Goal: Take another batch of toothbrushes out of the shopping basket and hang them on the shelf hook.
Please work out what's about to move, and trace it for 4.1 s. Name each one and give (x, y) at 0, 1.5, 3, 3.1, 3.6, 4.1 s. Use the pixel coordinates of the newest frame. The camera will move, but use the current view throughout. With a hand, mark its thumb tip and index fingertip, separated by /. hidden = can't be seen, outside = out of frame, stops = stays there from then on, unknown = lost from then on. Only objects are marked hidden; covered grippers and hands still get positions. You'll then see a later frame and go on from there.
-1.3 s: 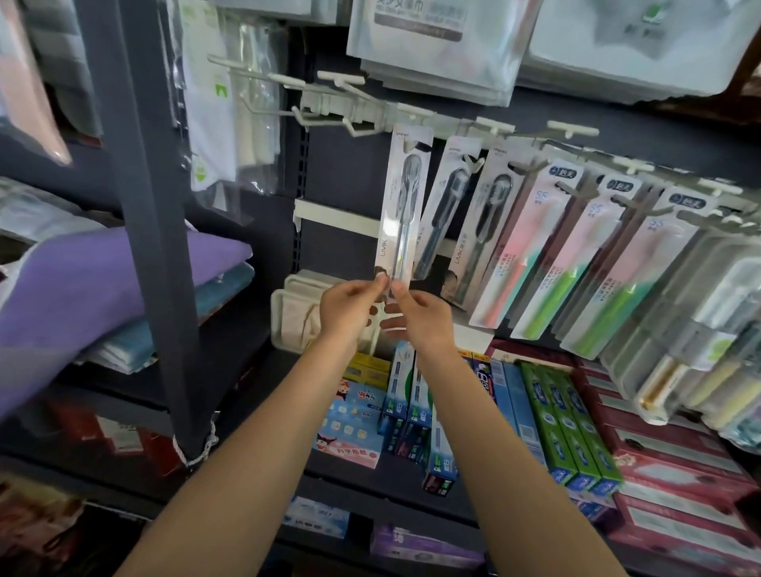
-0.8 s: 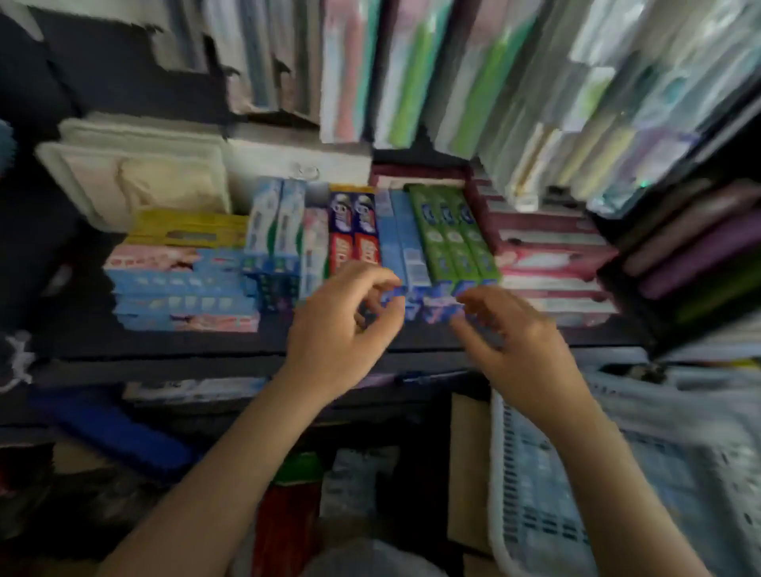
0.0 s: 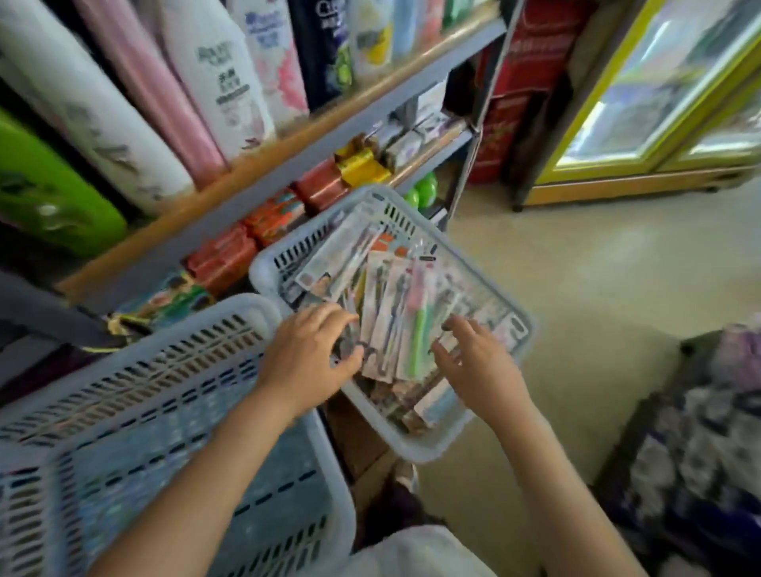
pink pack with green toothbrush: (419, 321) (434, 287) hidden hidden hidden hidden
white pack with blue-gray toothbrush: (388, 315) (400, 304) hidden hidden hidden hidden
left hand: (365, 340)/(354, 313) (411, 295)/(411, 285) unknown
right hand: (434, 345)/(445, 326) (415, 288)/(413, 283) unknown

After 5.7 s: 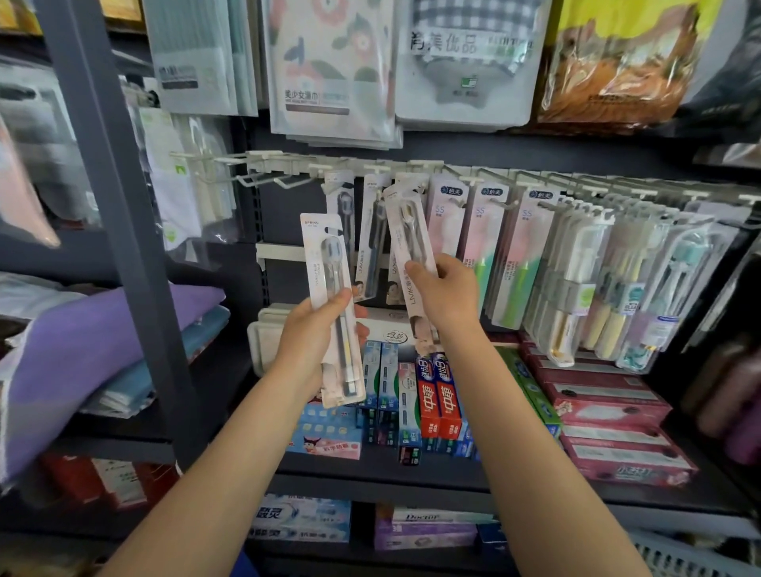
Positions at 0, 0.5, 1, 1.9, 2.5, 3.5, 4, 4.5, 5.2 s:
white pack with brown toothbrush: (416, 268) (428, 258) (407, 246) stops
white pack with blue-gray toothbrush: (333, 309) (347, 301) (357, 301) (371, 261) (374, 260) stops
left hand: (349, 291)/(356, 292) (361, 285)/(367, 286) (369, 299)/(366, 288) (380, 269)/(381, 255) (378, 298)/(379, 302) (340, 396)/(341, 386) outside outside outside
right hand: (409, 258)/(421, 282) (429, 261)/(439, 291) (402, 293)/(394, 316) (386, 286)/(386, 281) (380, 320)/(377, 323) (395, 420)/(395, 412) outside outside outside

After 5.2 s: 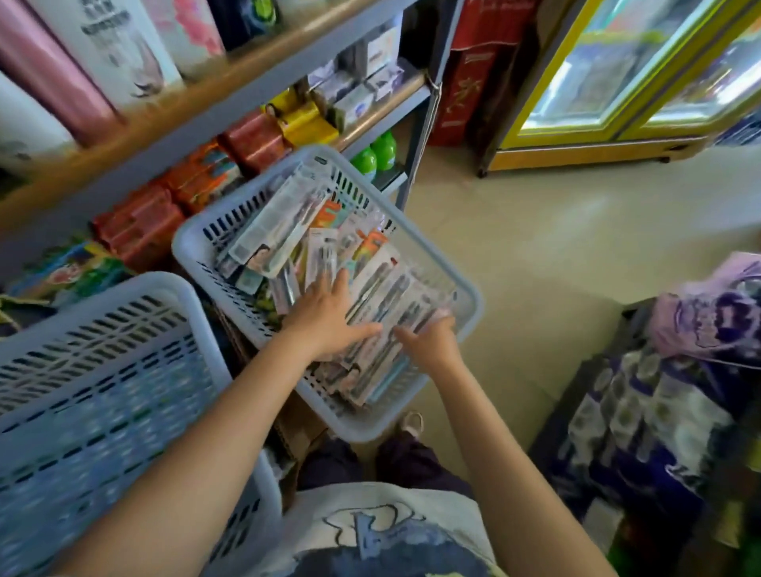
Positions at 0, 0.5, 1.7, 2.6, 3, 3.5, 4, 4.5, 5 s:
white pack with gray-green toothbrush: hidden (361, 306) (315, 306) hidden hidden hidden hidden hidden hidden
left hand: (383, 323)/(343, 262) (377, 304)/(319, 280) (340, 294)/(319, 259) unknown
right hand: (399, 323)/(450, 313) (372, 301)/(391, 301) (335, 267)/(334, 248) unknown

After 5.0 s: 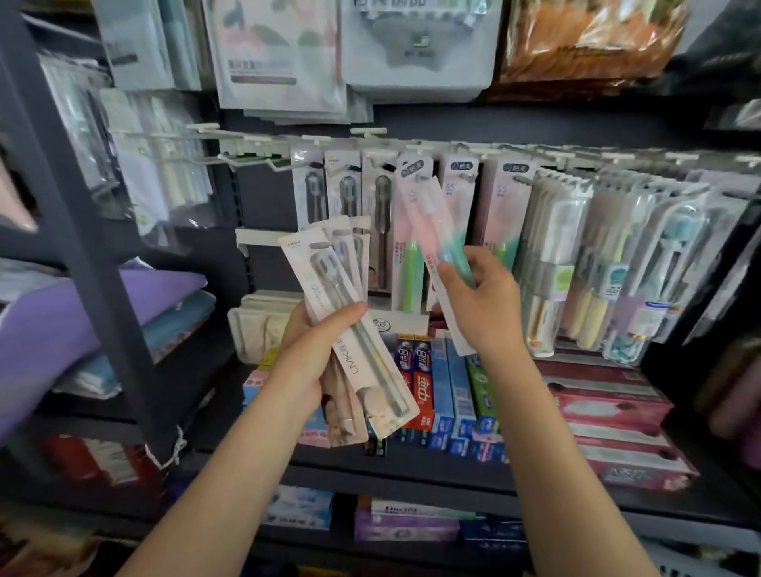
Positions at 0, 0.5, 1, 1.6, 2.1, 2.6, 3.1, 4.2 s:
pink pack with blue toothbrush: (440, 256) (414, 247) (395, 217) stops
white pack with gray-green toothbrush: (348, 331) (352, 334) (352, 343) (369, 310) (371, 251) (381, 242) (398, 237) (365, 216)
white pack with light blue toothbrush: (341, 250) (346, 261) (350, 268) (335, 340) (310, 310) (314, 309) (323, 312) (317, 326)
white pack with gray toothbrush: (360, 244) (363, 255) (369, 264) (323, 252) (306, 234) (312, 236) (325, 240) (314, 263)
white pack with bronze toothbrush: (341, 404) (345, 401) (342, 411) (309, 364) (286, 343) (290, 340) (300, 342) (293, 353)
left hand: (362, 305)/(346, 292) (367, 310)/(350, 301) (368, 321)/(352, 309) (349, 340)/(335, 320) (317, 310)/(306, 297) (321, 311)/(310, 295) (331, 313)/(319, 299) (322, 326)/(313, 310)
right hand: (448, 261)/(450, 256) (413, 300)/(417, 335) (385, 326)/(394, 334) (366, 312)/(374, 322) (365, 251)/(376, 255) (388, 246)/(397, 248) (406, 242)/(414, 257) (344, 310)/(341, 328)

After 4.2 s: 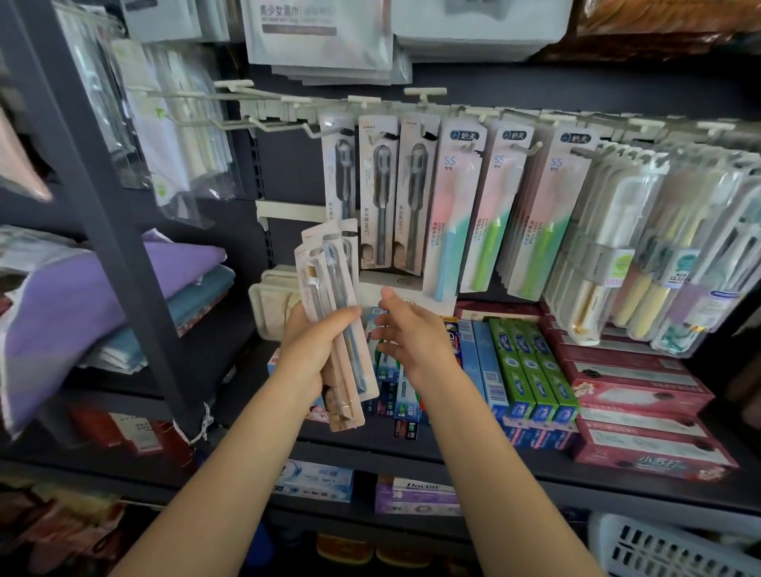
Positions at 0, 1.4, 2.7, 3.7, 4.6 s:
white pack with light blue toothbrush: (348, 307) (396, 217) (374, 190) stops
white pack with gray toothbrush: (350, 240) (309, 252) (313, 272) (338, 210) (340, 190)
white pack with bronze toothbrush: (327, 335) (287, 333) (283, 325) (234, 328) (269, 288)
left hand: (358, 308)/(347, 291) (320, 290)/(316, 274) (308, 296)/(307, 287) (258, 287)/(277, 289) (284, 280)/(286, 272)
right hand: (381, 291)/(376, 309) (406, 253)/(399, 253) (306, 307)/(308, 326) (339, 234)/(343, 260) (334, 266)/(327, 286)

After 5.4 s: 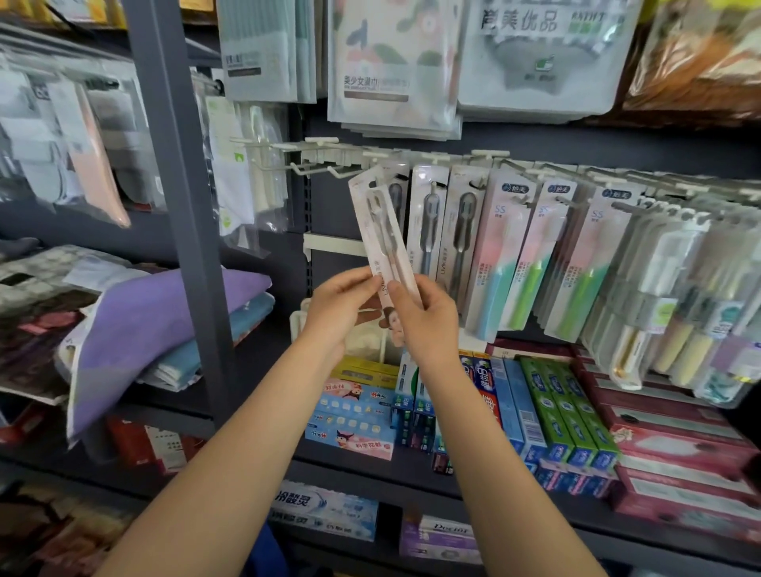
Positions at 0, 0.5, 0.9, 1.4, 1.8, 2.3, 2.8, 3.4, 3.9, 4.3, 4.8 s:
white pack with bronze toothbrush: (386, 252) (389, 245) (387, 226) (381, 224) (381, 224) hidden hidden hidden hidden hidden hidden
left hand: (377, 282)/(383, 271) (380, 294)/(380, 288) (373, 281)/(369, 284) (338, 344)/(344, 333) (361, 576)/(362, 537) outside outside outside outside outside outside
right hand: (396, 283)/(390, 282) (391, 305)/(384, 315) (380, 278)/(382, 300) (387, 352)/(384, 364) outside outside outside outside outside outside outside

